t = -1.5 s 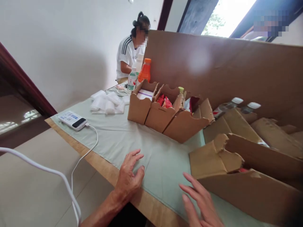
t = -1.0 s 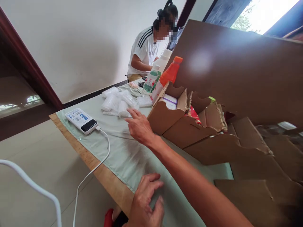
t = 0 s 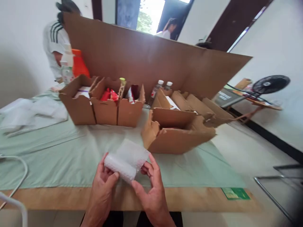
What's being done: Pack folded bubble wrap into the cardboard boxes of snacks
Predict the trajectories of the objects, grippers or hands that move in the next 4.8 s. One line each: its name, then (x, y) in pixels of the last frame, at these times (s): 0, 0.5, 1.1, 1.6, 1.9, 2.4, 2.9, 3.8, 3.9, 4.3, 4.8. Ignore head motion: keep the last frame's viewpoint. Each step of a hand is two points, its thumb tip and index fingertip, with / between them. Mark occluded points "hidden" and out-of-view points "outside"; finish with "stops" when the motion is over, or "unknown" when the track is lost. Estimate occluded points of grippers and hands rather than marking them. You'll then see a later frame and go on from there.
long bubble wrap strip: (127, 160) (146, 170) (138, 168) (138, 168) (142, 164) (130, 170) (139, 171) (147, 171) (145, 171) (127, 174) (126, 175)
cardboard box with red and yellow snack bag: (176, 132) (176, 132) (175, 137) (196, 135) stops
left hand: (119, 167)/(108, 152) (116, 161)/(108, 144) (162, 162)/(153, 139) (149, 163)/(149, 148) (137, 176)/(143, 163) (88, 170)/(83, 155) (98, 166)/(97, 158) (111, 169)/(116, 158) (109, 166)/(110, 158) (97, 189)/(92, 168) (110, 209)/(114, 184)
right hand: (135, 179)/(147, 157) (164, 169)/(160, 166) (192, 152)/(192, 147) (204, 165)/(204, 158) (147, 172)/(139, 163) (167, 171)/(167, 164) (180, 171)/(178, 171) (179, 172)/(180, 167) (173, 170)/(173, 168) (159, 146)/(155, 145) (136, 219)/(124, 203)

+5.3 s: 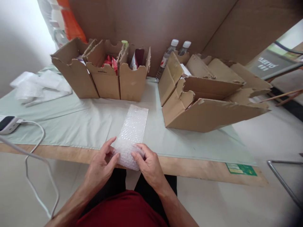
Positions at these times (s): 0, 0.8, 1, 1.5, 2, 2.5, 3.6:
long bubble wrap strip: (131, 137) (132, 140) (131, 137) (129, 133) (131, 134) (129, 134) (226, 157)
left hand: (117, 152)/(114, 137) (116, 163)/(121, 149) (118, 153)/(118, 143) (118, 151)/(117, 138) (122, 140)/(123, 130) (121, 137)/(120, 129) (199, 115)/(205, 100)
right hand: (133, 151)/(132, 149) (139, 159)/(133, 156) (144, 158)/(143, 149) (137, 153)/(130, 148) (138, 152)/(134, 142) (137, 148)/(134, 137) (244, 159)/(230, 152)

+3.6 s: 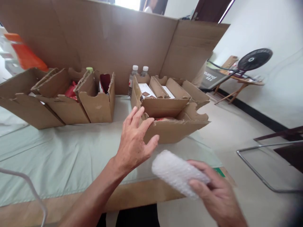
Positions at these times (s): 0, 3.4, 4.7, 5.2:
long bubble wrap strip: (179, 173) (148, 117) (98, 158) (101, 147)
cardboard box with red and yellow snack bag: (170, 122) (168, 123) (134, 151) (117, 130)
left hand: (152, 134)/(154, 121) (157, 139)/(149, 116) (121, 204)/(99, 162) (121, 193)/(103, 164)
right hand: (190, 174)/(184, 166) (184, 131)/(186, 124) (167, 143)/(162, 130) (138, 117)/(139, 106)

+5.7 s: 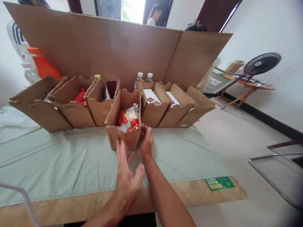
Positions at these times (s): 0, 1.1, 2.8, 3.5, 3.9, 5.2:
cardboard box with red and yellow snack bag: (125, 121) (135, 105) (129, 93) stops
cardboard box with maroon snack packet: (103, 102) (103, 102) (150, 127) (157, 124) (156, 121) (156, 121)
short bubble wrap strip: hidden hidden (2, 134) (2, 134) (2, 134) (12, 151)
left hand: (139, 163)/(123, 141) (99, 168)/(103, 158) (124, 144)/(122, 130) (125, 150)/(122, 131) (70, 164)/(70, 149) (53, 172)/(56, 161)

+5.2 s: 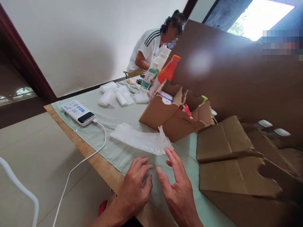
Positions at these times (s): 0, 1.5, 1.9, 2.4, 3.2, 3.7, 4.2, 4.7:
short bubble wrap strip: (141, 140) outside outside outside (205, 224) (203, 224) (207, 226) (198, 210)
left hand: (148, 176)/(155, 168) (181, 192)/(190, 177) (176, 186)/(182, 180) (187, 183)/(185, 183) (180, 177)/(180, 168) (173, 173)/(176, 163) (193, 225)/(193, 214) (187, 221)/(190, 210)
right hand: (161, 167)/(165, 149) outside outside outside outside outside outside outside/(195, 224)

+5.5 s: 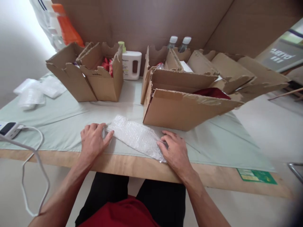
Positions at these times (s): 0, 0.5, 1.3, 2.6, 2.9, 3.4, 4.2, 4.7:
short bubble wrap strip: (136, 137) (138, 144) (127, 143) (127, 136) (126, 135) (130, 137) stops
left hand: (111, 131)/(107, 126) (111, 121)/(112, 123) (120, 167)/(128, 161) (119, 148)/(120, 137) (121, 156)/(122, 145) (119, 148)/(122, 142) (120, 147)/(123, 139) (118, 145)/(114, 133)
right hand: (160, 140)/(160, 144) (156, 159)/(154, 140) (145, 162)/(138, 154) (142, 157)/(131, 151) (136, 154)/(128, 152) (140, 147)/(135, 139) (138, 147)/(133, 143) (135, 142)/(132, 137)

